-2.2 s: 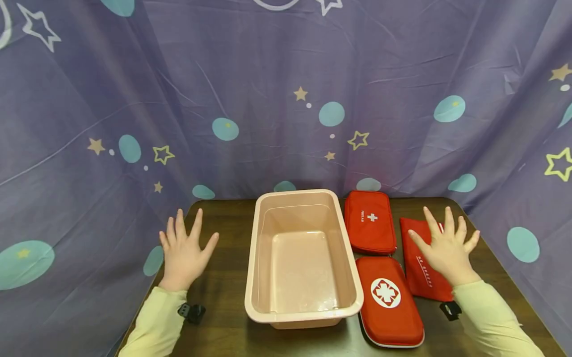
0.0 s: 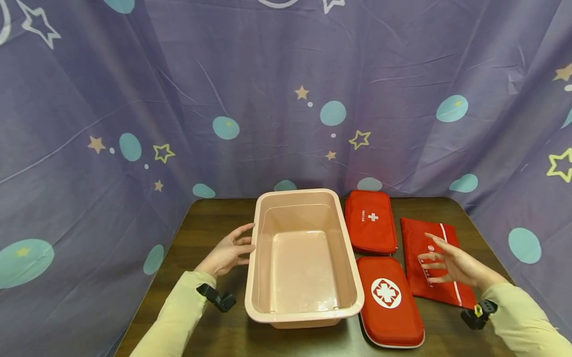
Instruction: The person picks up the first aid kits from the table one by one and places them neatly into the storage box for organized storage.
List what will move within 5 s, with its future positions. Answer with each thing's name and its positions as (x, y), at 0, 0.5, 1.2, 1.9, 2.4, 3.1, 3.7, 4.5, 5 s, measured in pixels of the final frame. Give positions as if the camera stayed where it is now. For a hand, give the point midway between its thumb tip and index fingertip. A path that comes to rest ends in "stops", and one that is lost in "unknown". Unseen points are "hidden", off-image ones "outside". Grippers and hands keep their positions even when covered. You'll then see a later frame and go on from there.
right hand: (423, 236) (409, 259) (397, 274) (385, 278) (382, 280) (379, 281) (376, 279) (385, 275) (388, 272)

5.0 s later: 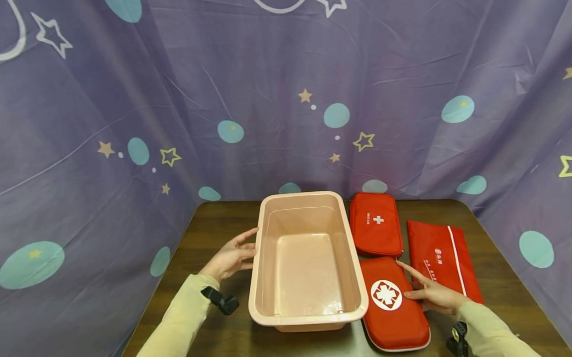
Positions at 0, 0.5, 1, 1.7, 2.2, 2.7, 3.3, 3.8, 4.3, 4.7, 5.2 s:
red hard first aid case with round white emblem: (392, 303) (393, 303) (394, 304) (394, 302) (396, 297) (396, 294) (397, 286) (401, 271) (398, 254) (398, 244) (395, 235)
right hand: (394, 276) (394, 274) (394, 274) (396, 274) (398, 269) (399, 266) (404, 260) (412, 248) (413, 233) (413, 224) (411, 217)

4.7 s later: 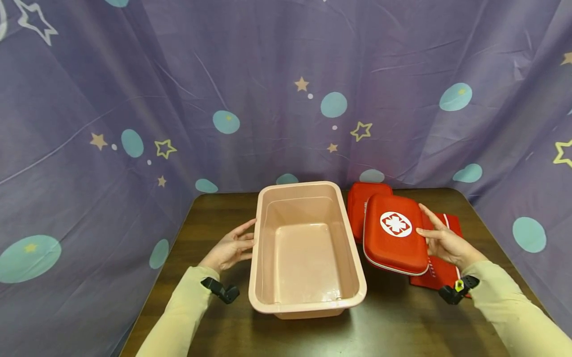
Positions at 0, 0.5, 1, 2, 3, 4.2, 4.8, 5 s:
red hard first aid case with round white emblem: (395, 234) (393, 225) (391, 221) (382, 202) (363, 194) (330, 189) (309, 191) (301, 200)
right hand: (411, 214) (409, 207) (412, 204) (404, 186) (385, 177) (352, 172) (330, 176) (323, 182)

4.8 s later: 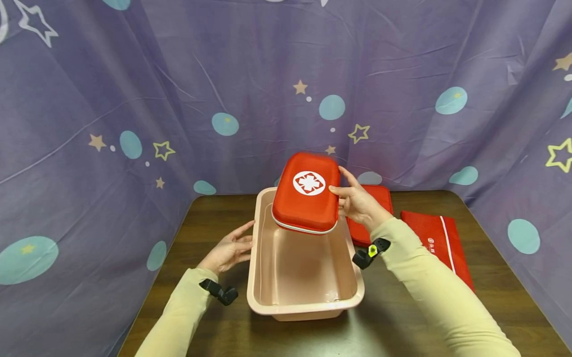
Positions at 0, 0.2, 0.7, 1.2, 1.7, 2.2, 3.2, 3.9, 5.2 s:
red hard first aid case with round white emblem: (307, 192) (300, 202) (293, 220) (289, 232) (290, 238) (287, 244) (288, 254) stops
right hand: (328, 177) (321, 184) (308, 200) (302, 211) (297, 216) (290, 222) (287, 232) (293, 234) (295, 236)

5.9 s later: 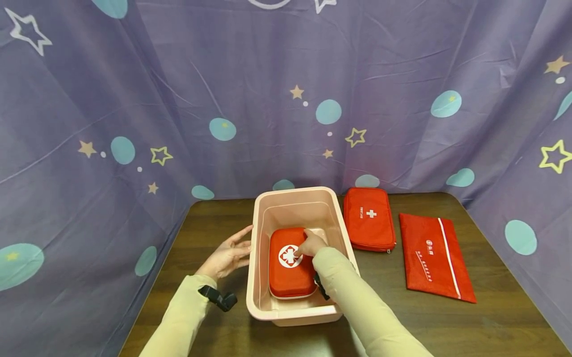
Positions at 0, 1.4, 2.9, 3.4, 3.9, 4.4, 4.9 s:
right hand: (293, 243) (290, 234) (288, 216) (299, 212) (315, 215) (329, 217) (338, 220)

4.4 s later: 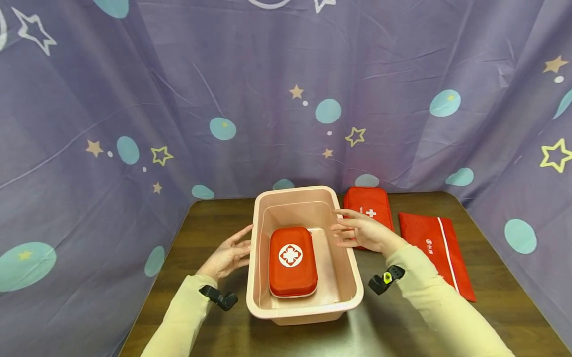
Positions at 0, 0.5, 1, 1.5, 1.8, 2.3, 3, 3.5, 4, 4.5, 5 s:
right hand: (329, 216) (338, 219) (353, 224) (364, 227) (375, 223) (385, 219) (391, 222) (390, 222) (379, 222) (374, 226) (372, 228)

